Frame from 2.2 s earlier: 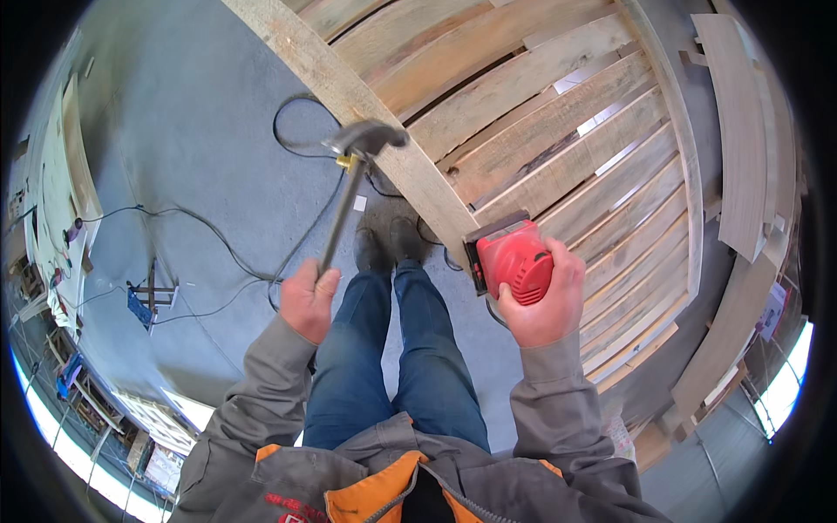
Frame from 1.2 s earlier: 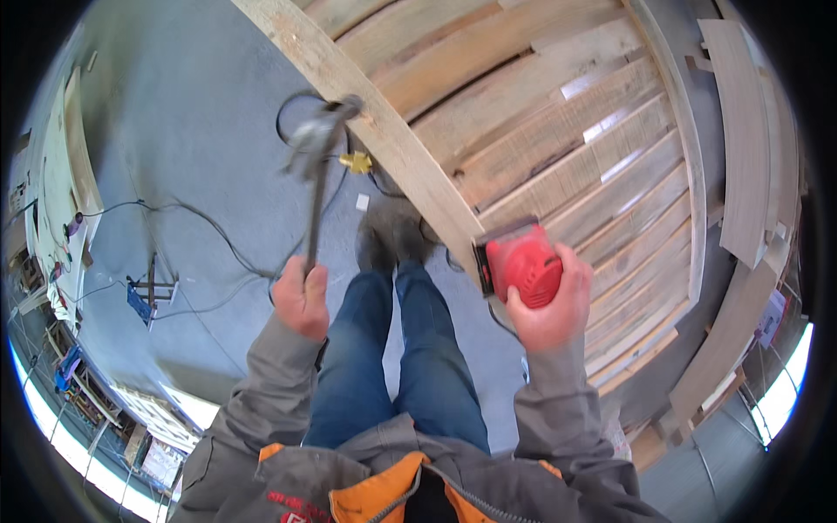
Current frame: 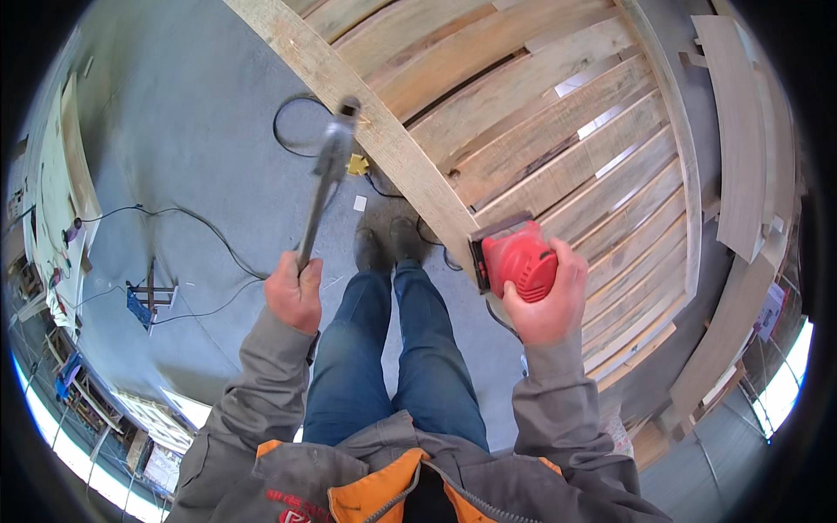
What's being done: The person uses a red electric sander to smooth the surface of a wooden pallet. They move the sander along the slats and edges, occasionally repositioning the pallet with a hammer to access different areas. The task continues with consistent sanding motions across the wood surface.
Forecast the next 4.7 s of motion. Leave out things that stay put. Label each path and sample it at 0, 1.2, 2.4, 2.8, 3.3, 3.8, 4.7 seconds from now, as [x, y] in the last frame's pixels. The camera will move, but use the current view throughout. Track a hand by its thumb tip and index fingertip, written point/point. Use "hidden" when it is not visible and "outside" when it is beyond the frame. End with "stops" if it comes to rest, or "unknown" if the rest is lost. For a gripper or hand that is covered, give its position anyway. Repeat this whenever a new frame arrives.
red electric palm sander: [515, 259] [449, 215] [489, 280] [439, 207] [458, 209] stops
metal claw hammer: [322, 196] [333, 209] [314, 206] [274, 117] [265, 115] [221, 91] [255, 97]
left hand: [314, 260]/[308, 266] [317, 272]/[308, 282] [298, 267]/[301, 274] [264, 180]/[271, 200] [256, 176]/[266, 193] [234, 144]/[246, 159] [252, 147]/[256, 163]
right hand: [517, 287]/[555, 239] [456, 252]/[479, 192] [489, 308]/[515, 268] [450, 241]/[470, 180] [463, 251]/[487, 188] [461, 251]/[486, 187] [460, 239]/[484, 177]

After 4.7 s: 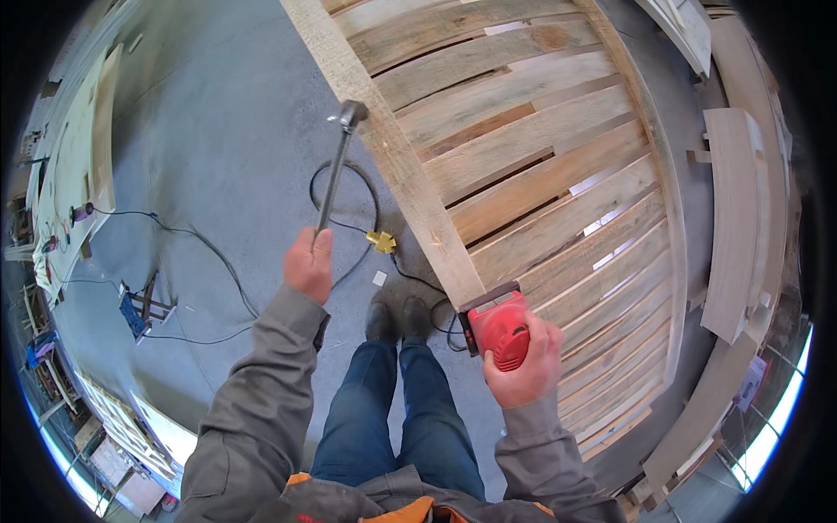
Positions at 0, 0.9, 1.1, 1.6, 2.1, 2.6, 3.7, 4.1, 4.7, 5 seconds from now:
red electric palm sander: [500, 327] [504, 328] [501, 327] [488, 309] [502, 335] [484, 317] [499, 364] [468, 267] [441, 251] [459, 272]
metal claw hammer: [333, 177] [317, 156] [347, 191] [408, 153] [485, 34] [530, 57] stops
left hand: [325, 228]/[322, 240] [321, 220]/[318, 235] [339, 244]/[335, 256] [386, 215]/[375, 215] [500, 83]/[483, 81] [302, 312]/[300, 302] [309, 418]/[309, 413] [317, 417]/[318, 412] [332, 422]/[332, 418] [332, 419]/[333, 415]
right hand: [497, 349]/[530, 310] [501, 353]/[535, 313] [498, 354]/[531, 316] [481, 337]/[514, 293] [491, 365]/[528, 332] [474, 342]/[508, 304] [497, 380]/[532, 351] [473, 278]/[506, 231] [449, 272]/[471, 214] [459, 281]/[489, 226]

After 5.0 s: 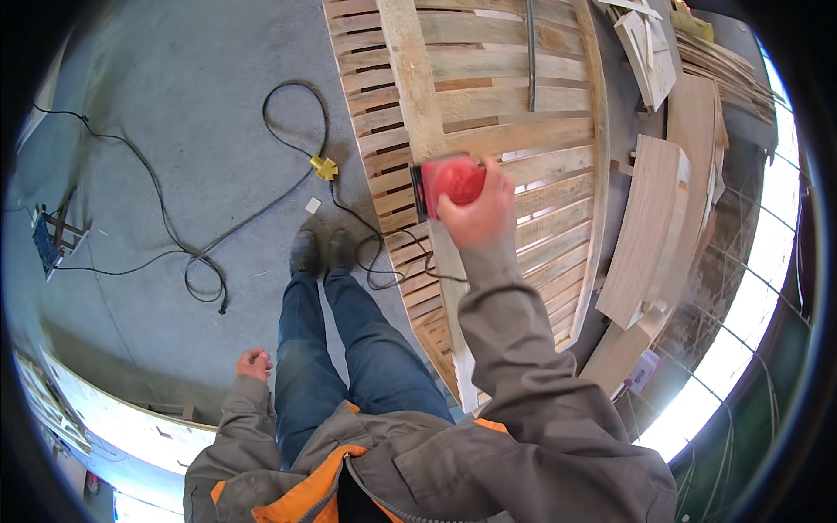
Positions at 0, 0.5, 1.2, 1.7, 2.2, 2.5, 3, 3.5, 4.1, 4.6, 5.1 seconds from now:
red electric palm sander: [450, 186] [441, 167] [448, 179] [431, 176] [433, 187] [454, 252] [469, 247] [467, 243] [444, 164] [451, 216] [442, 137]
left hand: [263, 354]/[261, 349] [261, 350]/[259, 347] [269, 344]/[267, 340] [270, 345]/[269, 341] [276, 274]/[275, 272] [363, 179]/[362, 164] [418, 162]/[415, 157] [429, 32]/[412, 35] [243, 345]/[233, 337] [257, 345]/[253, 339] [259, 353]/[255, 348]
right hand: [447, 194]/[484, 153] [442, 184]/[479, 141] [446, 194]/[484, 151] [435, 199]/[466, 149] [438, 208]/[470, 161] [453, 272]/[486, 236] [462, 268]/[500, 235] [462, 264]/[498, 230] [439, 179]/[474, 136] [450, 228]/[483, 187] [441, 142]/[476, 104]

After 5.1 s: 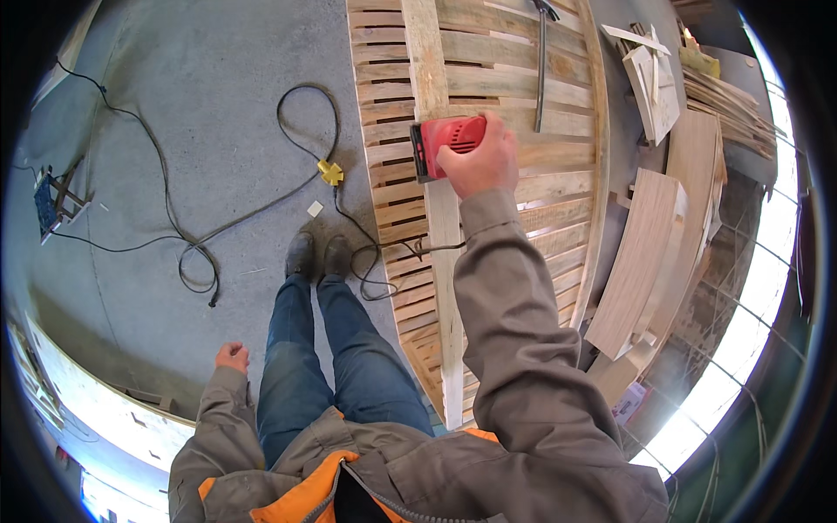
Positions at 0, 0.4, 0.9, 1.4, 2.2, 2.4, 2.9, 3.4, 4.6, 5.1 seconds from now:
red electric palm sander: [449, 146] [450, 162] [456, 228] [467, 224] [464, 221] [464, 213] [449, 185] [449, 184] [234, 116] [164, 203]
left hand: [243, 350]/[239, 345] [248, 345]/[245, 339] [296, 234]/[288, 223] [416, 122]/[401, 121] [406, 120]/[395, 124] [372, 156]/[367, 155] [441, 228]/[423, 198] [455, 208]/[422, 183] [218, 129]/[197, 109] [139, 204]/[151, 198]
right hand: [448, 151]/[484, 119] [449, 172]/[486, 135] [454, 248]/[490, 216] [456, 246]/[496, 214] [452, 246]/[494, 215] [451, 238]/[494, 207] [428, 210]/[482, 171] [429, 210]/[480, 177] [324, 135]/[349, 78] [522, 106]/[542, 95]

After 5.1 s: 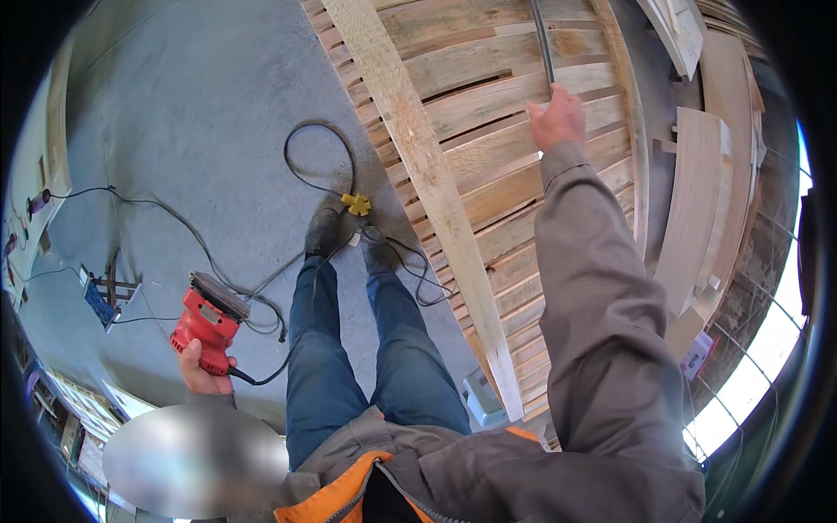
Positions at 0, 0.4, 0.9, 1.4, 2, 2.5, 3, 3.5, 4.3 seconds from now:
red electric palm sander: [209, 323] [253, 327] [243, 325] [250, 329] stops
metal claw hammer: [544, 50] [557, 41] [564, 218] [506, 201] [492, 243] [515, 195] [471, 257] [473, 273] [427, 218]
left hand: [190, 341]/[196, 318] [231, 351]/[238, 323] [222, 348]/[231, 321] [230, 350]/[240, 327] [230, 347]/[239, 324] [228, 346]/[239, 323] [228, 344]/[239, 318] stops
right hand: [536, 106]/[557, 85] [551, 88]/[557, 84] [545, 249]/[543, 240] [519, 247]/[522, 226] [515, 271]/[516, 248] [523, 273]/[524, 241] [503, 293]/[509, 265] [498, 307]/[503, 278] [477, 281]/[460, 230]

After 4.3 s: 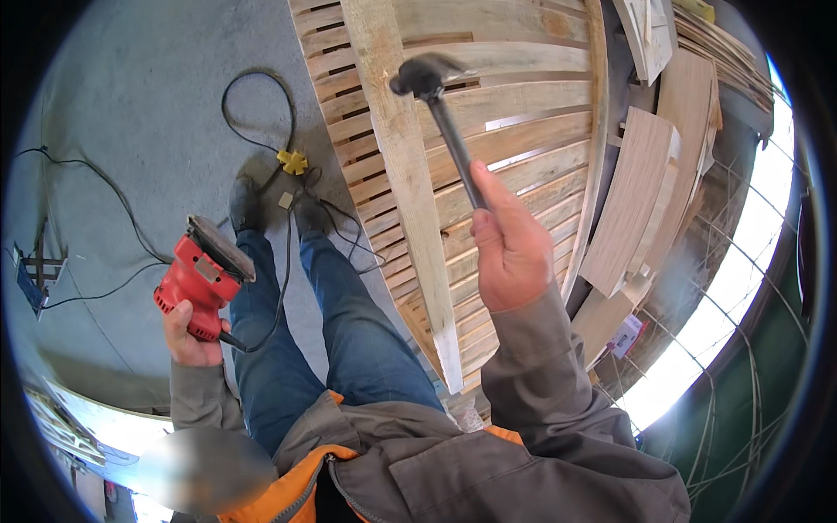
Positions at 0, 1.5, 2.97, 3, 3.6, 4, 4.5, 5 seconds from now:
metal claw hammer: [458, 154] [491, 103] [509, 110] [512, 98] [425, 181] [415, 143] [408, 172] [404, 156]
right hand: [484, 223]/[482, 172] [502, 193]/[494, 141] [493, 201]/[498, 145] [489, 201]/[495, 146] [450, 231]/[449, 188] [442, 226]/[446, 182] [436, 225]/[436, 187] [428, 213]/[432, 172]

